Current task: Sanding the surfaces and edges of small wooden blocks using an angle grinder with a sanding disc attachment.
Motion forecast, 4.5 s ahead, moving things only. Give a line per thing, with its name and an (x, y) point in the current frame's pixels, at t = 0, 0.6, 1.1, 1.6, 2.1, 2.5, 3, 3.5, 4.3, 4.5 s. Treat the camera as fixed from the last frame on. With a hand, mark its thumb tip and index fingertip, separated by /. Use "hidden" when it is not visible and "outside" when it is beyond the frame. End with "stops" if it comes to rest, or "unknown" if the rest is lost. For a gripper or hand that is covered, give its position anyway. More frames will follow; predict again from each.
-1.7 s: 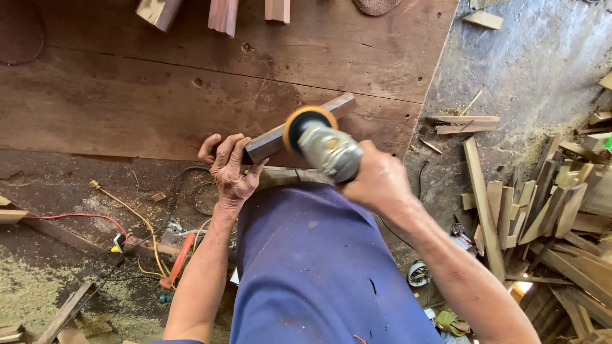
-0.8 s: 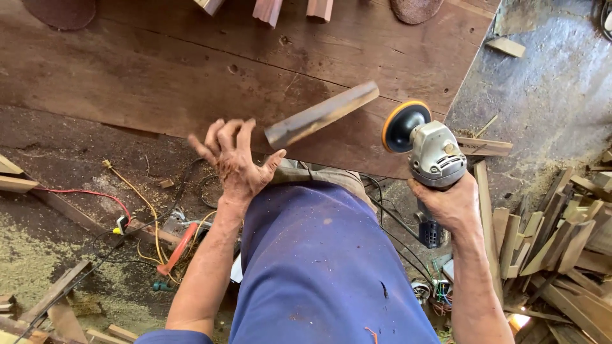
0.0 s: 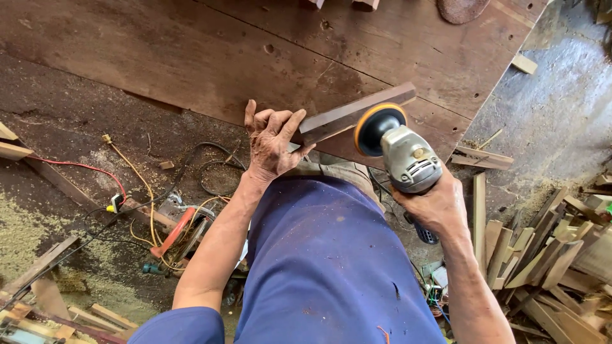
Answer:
angle grinder with orange sanding disc: (411, 166) (360, 161) (383, 157) (358, 163) (352, 163) (408, 145) (398, 150) (397, 152) (390, 136) (369, 143)
right hand: (388, 189)/(412, 168) (351, 190)/(379, 168) (368, 185)/(396, 167) (353, 191)/(381, 170) (352, 192)/(377, 173) (386, 173)/(412, 153) (388, 178)/(414, 162) (387, 184)/(411, 164) (374, 162)/(402, 143) (357, 171)/(385, 153)

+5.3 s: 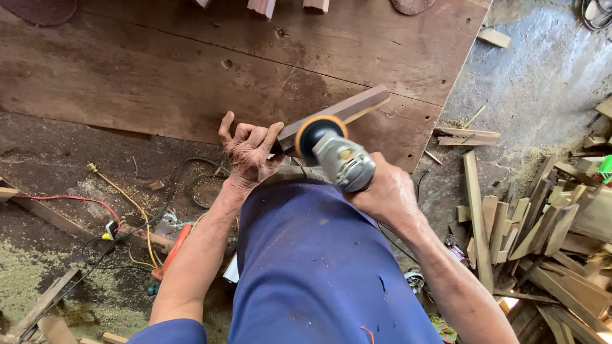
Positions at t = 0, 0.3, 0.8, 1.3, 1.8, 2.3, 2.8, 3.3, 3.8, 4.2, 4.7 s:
angle grinder with orange sanding disc: (344, 163) (411, 135) (331, 168) (461, 142) (420, 159) (333, 166) (401, 119) (328, 158) (315, 175) (335, 158) (378, 133)
left hand: (283, 140)/(282, 125) (283, 139)/(282, 124) (283, 138)/(281, 124) (292, 152)/(272, 133) (290, 152)/(273, 127) (290, 154)/(276, 128) (285, 147)/(275, 125) (282, 145)/(273, 124) (278, 143)/(275, 126) (283, 146)/(275, 124) (286, 147)/(274, 124)
right hand: (341, 193)/(365, 172) (385, 167)/(407, 148) (339, 200)/(357, 172) (437, 165)/(447, 151) (394, 184)/(414, 164) (336, 193)/(355, 173) (380, 147)/(400, 126) (326, 186)/(349, 162) (325, 202)/(339, 174) (338, 189)/(357, 165) (365, 169)/(388, 143)

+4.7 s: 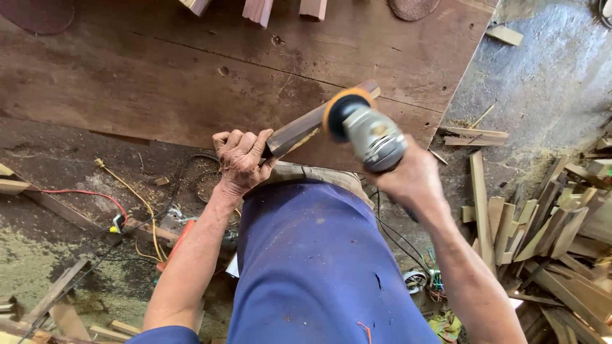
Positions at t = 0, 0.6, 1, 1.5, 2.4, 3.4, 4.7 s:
angle grinder with orange sanding disc: (375, 140) (437, 153) (430, 158) (340, 161) (334, 148) (331, 137) (360, 141)
long dark and pale wooden block: (320, 118) (315, 119) (308, 116) (311, 111) (313, 112) (313, 113) (309, 117)
left hand: (282, 153)/(270, 130) (278, 161)/(277, 158) (259, 144)/(280, 163) (287, 158)/(257, 132) (289, 157)/(262, 133) (285, 152)/(262, 128) (281, 156)/(261, 130)
right hand: (360, 177)/(385, 150) (410, 174)/(422, 160) (403, 177)/(416, 163) (331, 196)/(354, 165) (334, 182)/(356, 155) (327, 173)/(352, 143) (341, 183)/(369, 153)

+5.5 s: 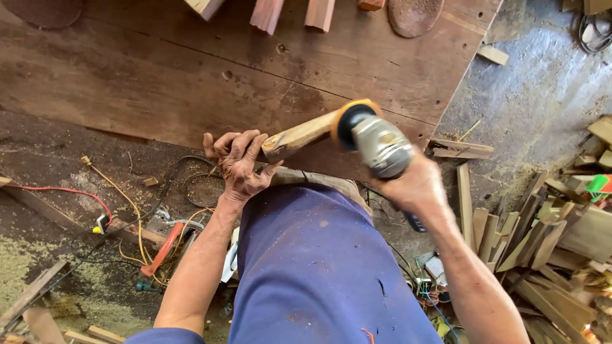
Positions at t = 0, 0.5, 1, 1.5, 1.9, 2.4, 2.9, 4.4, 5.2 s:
angle grinder with orange sanding disc: (382, 150) (369, 159) (384, 129) (359, 137) (323, 154) (317, 175) (308, 178) (331, 171) (306, 183)
left hand: (289, 162)/(267, 134) (290, 163)/(269, 135) (288, 161)/(268, 133) (285, 161)/(267, 132) (285, 160)/(266, 133) (281, 159)/(265, 138) (276, 154)/(267, 137) (283, 157)/(266, 135) (269, 151)/(268, 135)
right hand: (362, 185)/(386, 164) (361, 191)/(383, 170) (364, 157)/(390, 136) (346, 166)/(373, 144) (322, 188)/(345, 160) (323, 203)/(342, 178) (315, 205)/(334, 180) (330, 207)/(353, 176) (316, 211)/(332, 184)

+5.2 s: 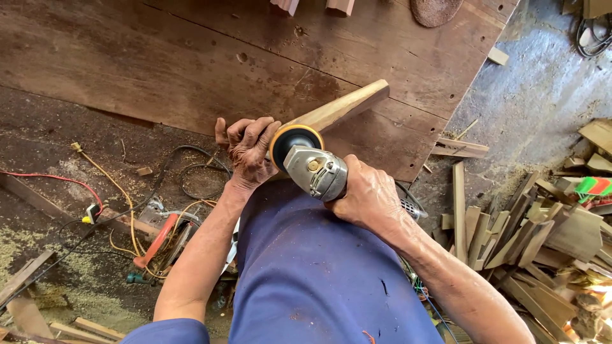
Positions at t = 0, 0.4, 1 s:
angle grinder with orange sanding disc: (318, 174) (334, 161) (401, 133)
left hand: (283, 139)/(283, 123) (291, 143)/(281, 123) (296, 149)/(280, 123)
right hand: (329, 203)/(345, 175) (341, 192)/(361, 166) (390, 165)/(412, 136)

